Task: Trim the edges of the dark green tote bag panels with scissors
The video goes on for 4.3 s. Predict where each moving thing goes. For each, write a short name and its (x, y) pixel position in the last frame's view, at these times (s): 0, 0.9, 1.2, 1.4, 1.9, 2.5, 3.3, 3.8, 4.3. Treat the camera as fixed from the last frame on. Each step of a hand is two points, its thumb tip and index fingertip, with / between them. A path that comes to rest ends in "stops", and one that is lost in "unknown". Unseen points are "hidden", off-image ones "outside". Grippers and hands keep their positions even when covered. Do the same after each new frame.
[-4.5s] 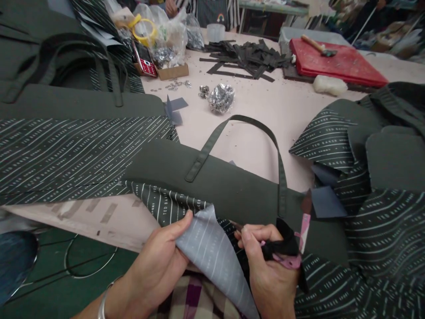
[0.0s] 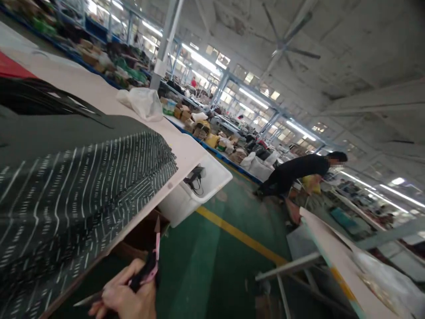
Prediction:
dark green striped tote bag panel: (66, 168) outside hidden hidden hidden hidden hidden hidden hidden

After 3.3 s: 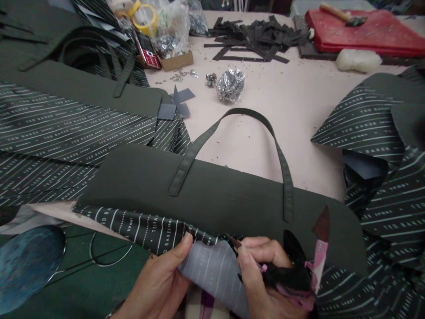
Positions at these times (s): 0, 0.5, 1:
thread snips with pink and black wrapped handle: (290, 279) (301, 281) (294, 279)
right hand: (247, 248)/(245, 267) (253, 250)/(253, 270) (250, 248)/(250, 267)

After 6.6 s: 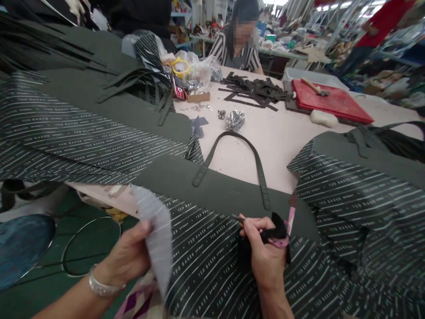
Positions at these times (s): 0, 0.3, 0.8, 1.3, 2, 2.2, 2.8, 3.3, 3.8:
dark green striped tote bag panel: (233, 221) (238, 215) (234, 205) (231, 206) stops

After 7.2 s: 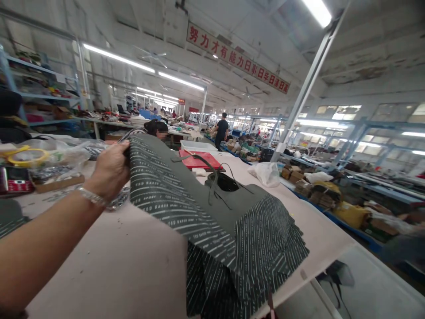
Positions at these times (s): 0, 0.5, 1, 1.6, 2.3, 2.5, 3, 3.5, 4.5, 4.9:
thread snips with pink and black wrapped handle: hidden hidden (144, 307) outside outside outside outside outside outside outside
dark green striped tote bag panel: (189, 197) (131, 269) outside outside outside outside outside outside outside outside

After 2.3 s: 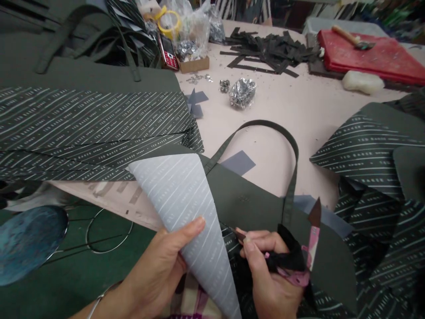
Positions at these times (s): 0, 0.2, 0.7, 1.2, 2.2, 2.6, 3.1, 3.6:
thread snips with pink and black wrapped handle: (286, 261) (286, 264) (283, 278) (279, 279) (272, 273) (264, 275) (270, 273) (282, 275)
dark green striped tote bag panel: (229, 229) (230, 227) (224, 241) (223, 242) stops
left hand: (205, 216)/(207, 213) (211, 211)/(211, 213) (196, 231)/(202, 229) (197, 233)/(203, 231) (197, 234)/(202, 236) (199, 233)/(200, 239) (198, 232)/(200, 236) (195, 231)/(200, 229)
right hand: (249, 238)/(249, 256) (249, 240)/(249, 256) (245, 253)/(243, 271) (242, 252)/(241, 272) (238, 249)/(237, 268) (233, 250)/(231, 265) (237, 249)/(234, 269) (247, 248)/(246, 273)

